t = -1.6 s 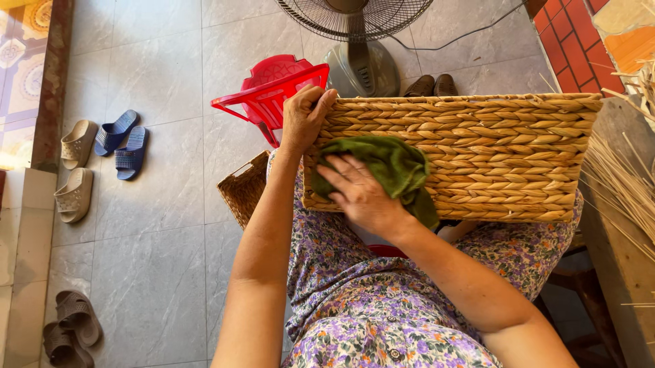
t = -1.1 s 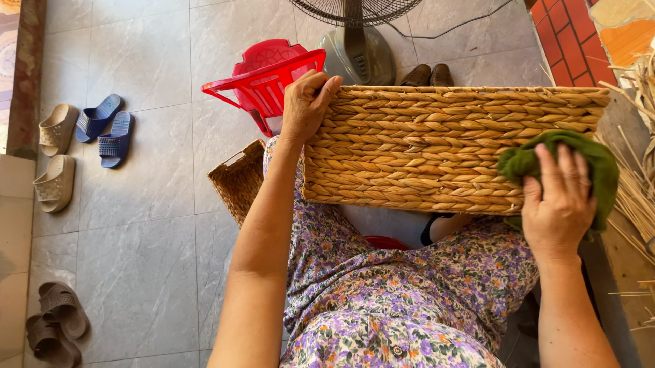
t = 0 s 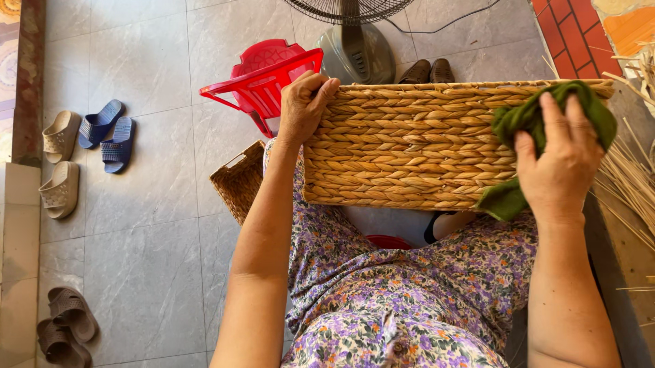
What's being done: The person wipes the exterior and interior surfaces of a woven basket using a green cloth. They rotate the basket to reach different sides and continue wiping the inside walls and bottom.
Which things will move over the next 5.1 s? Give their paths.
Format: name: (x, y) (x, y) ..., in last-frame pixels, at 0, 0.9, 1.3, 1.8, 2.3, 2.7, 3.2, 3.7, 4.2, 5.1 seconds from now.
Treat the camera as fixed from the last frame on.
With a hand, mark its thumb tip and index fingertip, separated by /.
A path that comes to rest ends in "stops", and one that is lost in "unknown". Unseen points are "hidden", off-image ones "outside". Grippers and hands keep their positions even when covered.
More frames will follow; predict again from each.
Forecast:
large woven rectangular basket: (450, 146) (456, 145) (455, 147) (464, 143) (449, 149) (460, 142) (459, 137) (450, 139) (457, 142) (456, 142)
green cloth: (548, 133) (508, 122) (574, 141) (393, 144) (590, 152) (436, 158) (440, 151) (549, 144) (357, 145) (414, 137)
right hand: (520, 134)/(542, 102) (463, 134)/(467, 101) (523, 139)/(544, 112) (336, 184)/(330, 154) (560, 152)/(589, 121) (385, 180)/(383, 157) (406, 187)/(404, 157) (503, 153)/(519, 131) (320, 193)/(309, 164) (358, 172)/(352, 146)

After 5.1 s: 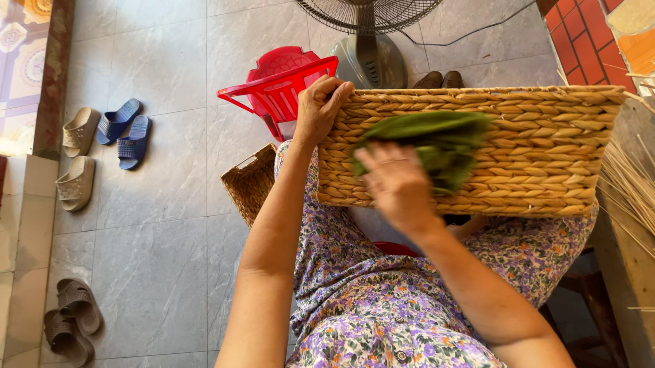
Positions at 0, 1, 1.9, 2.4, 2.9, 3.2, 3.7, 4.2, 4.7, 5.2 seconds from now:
large woven rectangular basket: (466, 151) (461, 155) (463, 148) (466, 157) (458, 155) (458, 160) (453, 157) (453, 161) (453, 154) (453, 154)
green cloth: (425, 145) (609, 181) (472, 158) (420, 136) (535, 143) (374, 114) (573, 134) (345, 130) (496, 162) (390, 133)
left hand: (350, 86)/(348, 90) (310, 87)/(333, 88) (331, 71)/(346, 80) (330, 75)/(343, 83) (328, 78)/(340, 87) (324, 82)/(334, 90) (325, 84)/(338, 93) (323, 85)/(335, 93) (327, 79)/(339, 89) (326, 81)/(338, 88)
right hand: (368, 177)/(363, 153) (620, 180)/(623, 168) (412, 170)/(416, 150) (397, 181)/(391, 152) (464, 161)/(465, 141) (323, 156)/(319, 128) (552, 145)/(558, 146) (314, 182)/(312, 171) (492, 198)/(504, 173) (346, 165)/(346, 143)

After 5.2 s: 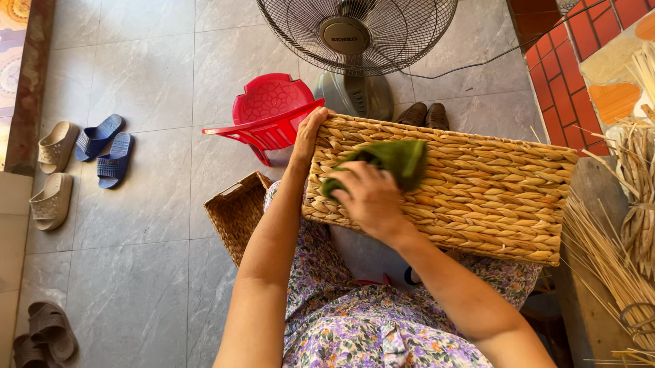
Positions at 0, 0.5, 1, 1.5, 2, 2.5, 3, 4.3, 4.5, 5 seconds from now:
large woven rectangular basket: (438, 186) (432, 180) (435, 180) (438, 180) (438, 181) (429, 178) (430, 168) (425, 173) (427, 172) (434, 180)
green cloth: (381, 167) (501, 169) (480, 175) (432, 152) (554, 211) (395, 189) (531, 259) (527, 192) (522, 193) (548, 223)
left hand: (321, 111)/(332, 118) (321, 108)/(332, 115) (320, 106)/(332, 112) (325, 108)/(337, 113) (325, 105)/(338, 113) (318, 111)/(331, 118) (317, 131)/(317, 115) (348, 159)/(336, 135) (349, 159)/(337, 134) (332, 155)/(330, 136)
right hand: (339, 194)/(339, 174) (474, 190)/(482, 168) (427, 196)/(435, 179) (419, 180)/(416, 161) (519, 218)/(532, 215) (395, 234)/(389, 210) (548, 239)/(563, 230) (525, 185)/(535, 181) (528, 185)/(537, 177) (555, 214)/(557, 221)

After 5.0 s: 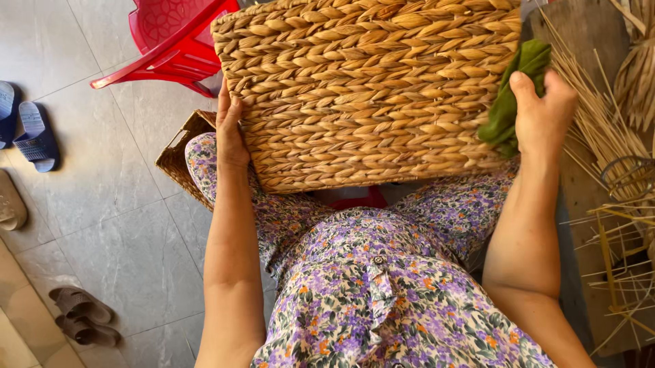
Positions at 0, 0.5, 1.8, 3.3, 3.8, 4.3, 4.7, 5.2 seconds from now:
large woven rectangular basket: (370, 90) (367, 96) (357, 83) (369, 96) (367, 92) (365, 87) (364, 82) (362, 83)
green cloth: (512, 97) (490, 117) (480, 38) (261, 117) (435, 114) (277, 148) (426, 113) (378, 80)
left hand: (240, 99)/(231, 74) (236, 76)/(219, 55) (216, 21)/(215, 18) (225, 32)/(224, 31) unknown
right hand: (518, 85)/(522, 91) (491, 105)/(499, 105) (475, 62)/(472, 26) (292, 165)/(265, 155) (437, 149)/(427, 136) (311, 178)/(290, 172) (438, 116)/(445, 102) (404, 73)/(398, 62)

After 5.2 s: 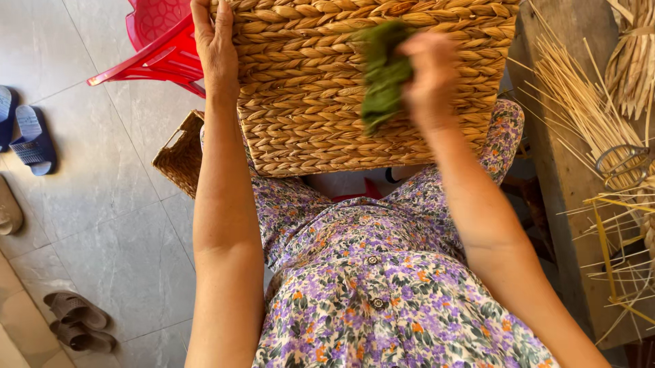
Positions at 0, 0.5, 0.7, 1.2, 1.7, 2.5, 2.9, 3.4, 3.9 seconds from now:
large woven rectangular basket: (368, 77) (371, 74) (371, 78) (376, 67) (368, 82) (404, 90) (417, 77) (423, 78) (400, 75)
green cloth: (387, 74) (333, 45) (348, 50) (374, 34) (409, 73) (482, 147) (494, 147) (512, 147) (382, 50)
left hand: (223, 7)/outside (223, 10)/outside (222, 13)/outside (206, 19)/outside (208, 5)/outside outside outside (263, 16)/(292, 4) (292, 7)/(329, 5)
right hand: (412, 67)/(408, 55) (349, 59)/(335, 50) (371, 44)/(353, 33) (376, 43)/(360, 29) (435, 59)/(447, 34) (519, 120)/(541, 104) (537, 125)/(553, 115) (562, 123)/(580, 110) (333, 52)/(327, 20)

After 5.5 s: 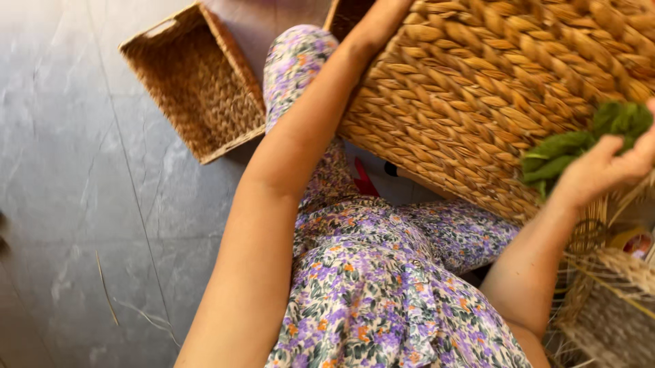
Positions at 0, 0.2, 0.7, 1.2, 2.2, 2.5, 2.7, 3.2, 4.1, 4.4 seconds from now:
large woven rectangular basket: (501, 87) (518, 110) (512, 105) (515, 103) (494, 83) (490, 80) (487, 79) (480, 72) (468, 87) (471, 89)
green cloth: hidden (600, 67) (575, 136) (469, 70) (595, 63) (583, 120) (624, 104) (584, 131) (571, 175) (516, 154)
left hand: outside outside outside (422, 19)/outside (421, 15)/outside (419, 17)/outside (417, 16)/outside (417, 13)/outside (413, 16)/outside (411, 15)/outside

